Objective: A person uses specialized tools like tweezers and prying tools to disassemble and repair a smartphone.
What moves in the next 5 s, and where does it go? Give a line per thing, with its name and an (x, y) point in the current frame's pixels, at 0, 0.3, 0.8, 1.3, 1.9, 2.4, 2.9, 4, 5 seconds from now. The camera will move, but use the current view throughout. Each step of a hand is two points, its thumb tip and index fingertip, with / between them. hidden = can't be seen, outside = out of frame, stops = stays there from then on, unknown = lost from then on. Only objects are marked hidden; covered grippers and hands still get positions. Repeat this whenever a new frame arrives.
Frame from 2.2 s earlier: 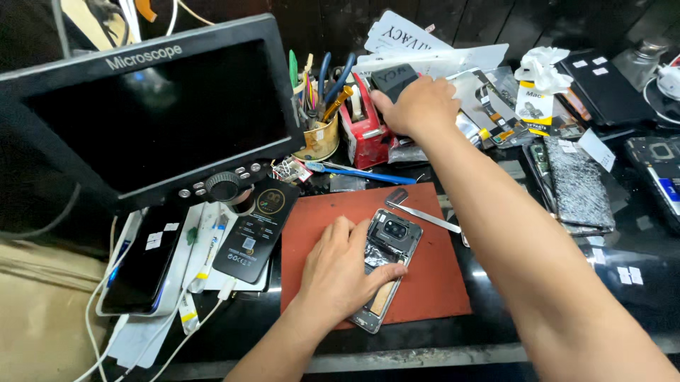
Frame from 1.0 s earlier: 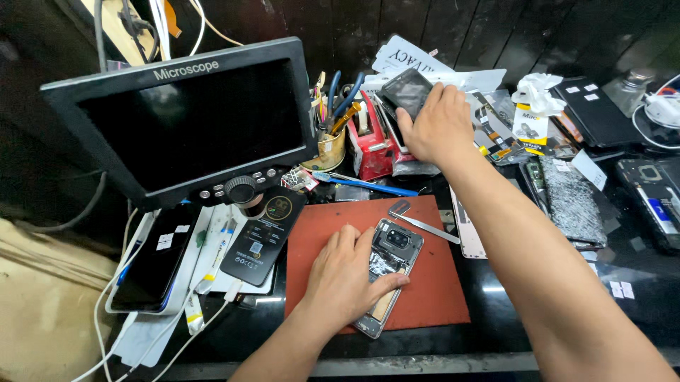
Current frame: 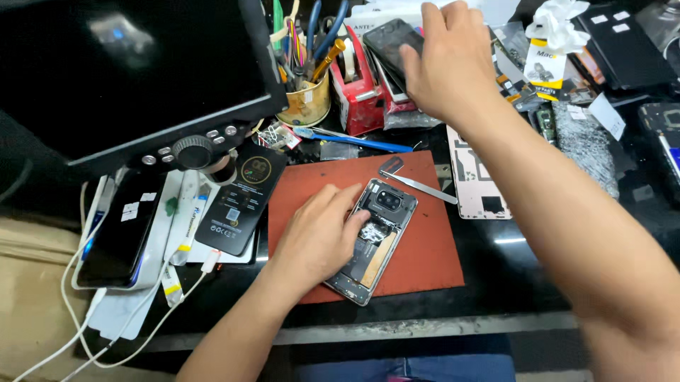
black phone with lettering on screen: (402, 55) (420, 61) stops
metal tweezers: (421, 187) (405, 180) (418, 183) (417, 183) (434, 220) (433, 206) hidden (416, 214) (453, 217)
black plastic motherboard cover: (387, 205) (396, 204) (405, 230) (408, 231) (409, 227) (409, 227) (409, 227) (410, 228) (401, 231)
left hand: (364, 216)/(360, 187) (418, 231)/(370, 177) (410, 254)/(393, 191) (414, 245)/(393, 206) (410, 237)/(391, 208) (400, 241)/(391, 208) (396, 245)/(391, 209) (399, 244)/(395, 215) (389, 255)/(377, 206)
right hand: (403, 53)/(425, 22) (419, 183)/(418, 179) (422, 221)/(406, 210) (428, 195)/(416, 181) (437, 226)/(444, 226) (433, 214)/(426, 213) (436, 205)/(427, 190) (435, 228)/(417, 216) (449, 232)/(441, 204)

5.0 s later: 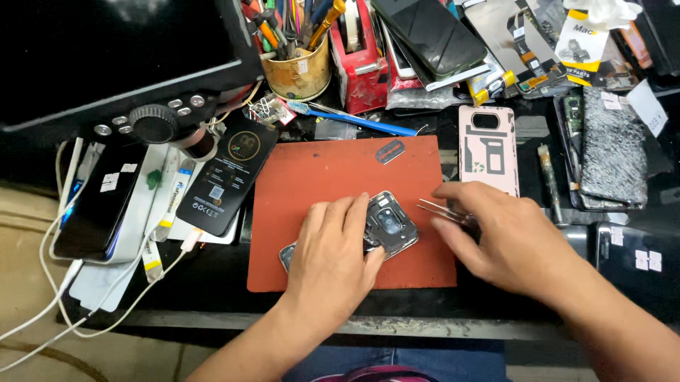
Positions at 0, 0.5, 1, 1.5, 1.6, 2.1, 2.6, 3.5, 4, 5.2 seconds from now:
opened smartphone with exposed internals: (348, 240) (346, 240) (345, 242) (351, 243) (372, 271) stops
metal tweezers: (446, 213) (409, 240) (413, 231) (467, 156) (462, 213) (475, 217) (487, 221) (506, 209) (485, 192) (478, 195)
black plastic motherboard cover: (389, 224) (382, 223) (381, 217) (454, 143) (435, 198) (420, 214) (429, 218) (454, 221) (456, 206) (452, 212)
left hand: (375, 247)/(364, 195) (379, 248)/(362, 186) (390, 247)/(363, 173) (380, 245)/(363, 188) (366, 220)/(376, 196) (383, 201)/(395, 203) (396, 191)/(397, 195) (436, 192)/(429, 198) (422, 189)/(415, 188) (411, 198)/(408, 190)
right hand: (441, 229)/(435, 197) (409, 248)/(406, 224) (417, 237)/(412, 219) (479, 175)/(490, 194) (483, 196)/(464, 184) (475, 211)/(472, 166) (457, 210)/(450, 190) (477, 205)/(462, 189) (458, 196)/(446, 183) (458, 205)/(446, 200)

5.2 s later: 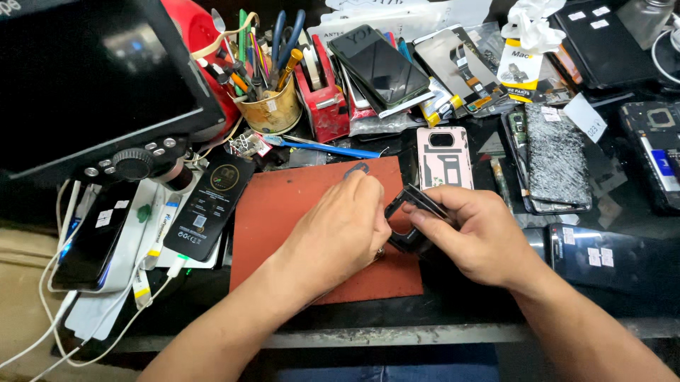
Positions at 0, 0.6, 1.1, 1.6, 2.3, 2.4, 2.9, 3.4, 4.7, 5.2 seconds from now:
metal tweezers: (429, 204) (438, 203) (434, 209) (453, 200) (437, 208) (439, 211) (450, 205) (438, 213) (432, 217) (433, 216)
black plastic motherboard cover: (410, 221) (413, 220) (418, 226) (426, 220) (425, 228) (426, 231) (424, 225) (422, 230) (413, 235) (411, 234)
left hand: (374, 211)/(371, 204) (383, 208)/(383, 203) (385, 222)/(380, 215) (373, 183)/(367, 184) (393, 221)/(390, 214) (395, 224)/(391, 217) (382, 193)/(385, 196) (399, 220)/(393, 217) (407, 204)/(431, 194) (401, 218)/(429, 197)
right hand: (413, 214)/(403, 210) (416, 214)/(407, 211) (417, 218)/(409, 216) (427, 209)/(418, 207) (426, 219)/(416, 218) (426, 224)/(415, 222) (426, 215)/(415, 213) (426, 225)/(413, 223) (415, 227)/(403, 222) (413, 223)/(403, 223)

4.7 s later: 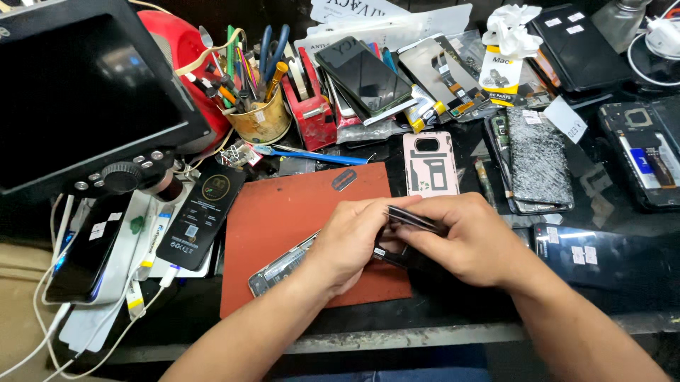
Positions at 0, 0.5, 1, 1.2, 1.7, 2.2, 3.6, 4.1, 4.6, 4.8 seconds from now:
metal tweezers: (416, 220) (417, 219) (417, 219) (415, 219) (432, 209) (417, 215) (421, 220) stops
left hand: (394, 208)/(417, 198) (388, 221)/(415, 200) (388, 221)/(415, 199) (390, 218)/(414, 200) (383, 223)/(387, 202) (381, 213)/(379, 214) (378, 226)/(378, 221) stops
right hand: (400, 230)/(389, 225) (398, 226)/(388, 226) (398, 226)/(391, 227) (399, 227)/(391, 229) (411, 220)/(398, 219) (403, 222)/(391, 221) (403, 234)/(392, 240) stops

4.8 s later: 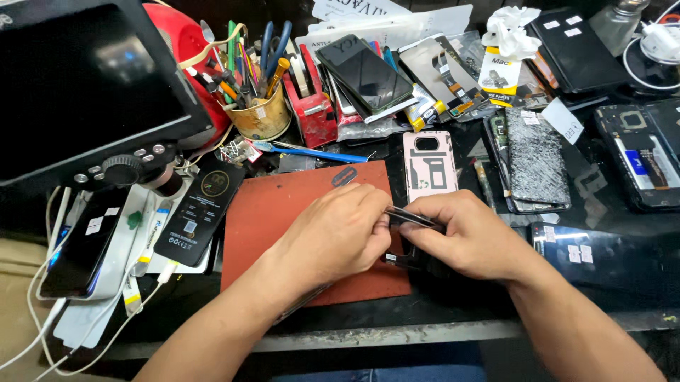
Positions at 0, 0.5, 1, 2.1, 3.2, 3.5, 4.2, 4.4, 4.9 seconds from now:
opened smartphone with exposed internals: (303, 300) (303, 300) (303, 300) (303, 300) (303, 300) (303, 300) (303, 300) (303, 300) (316, 261)
metal tweezers: (416, 219) (418, 215) (417, 215) (442, 194) (439, 168) (453, 185) (450, 203) (461, 189) (516, 136)
black plastic motherboard cover: (405, 243) (404, 241) (402, 240) (415, 218) (376, 186) (395, 197) (389, 202) (399, 197) (460, 144)
left hand: (383, 224)/(377, 219) (386, 216)/(380, 215) (384, 214)/(381, 213) (386, 206)/(389, 200) (354, 198)/(357, 196) (358, 208)/(363, 191) (349, 197)/(354, 201) (330, 187)/(347, 202) (331, 302)/(295, 230)
right hand: (405, 229)/(396, 235) (407, 226)/(398, 230) (408, 225)/(398, 230) (415, 200)/(406, 205) (440, 183)/(425, 170) (428, 191)/(425, 194) (421, 208)/(426, 215) (432, 193)/(432, 200) (494, 145)/(491, 150)

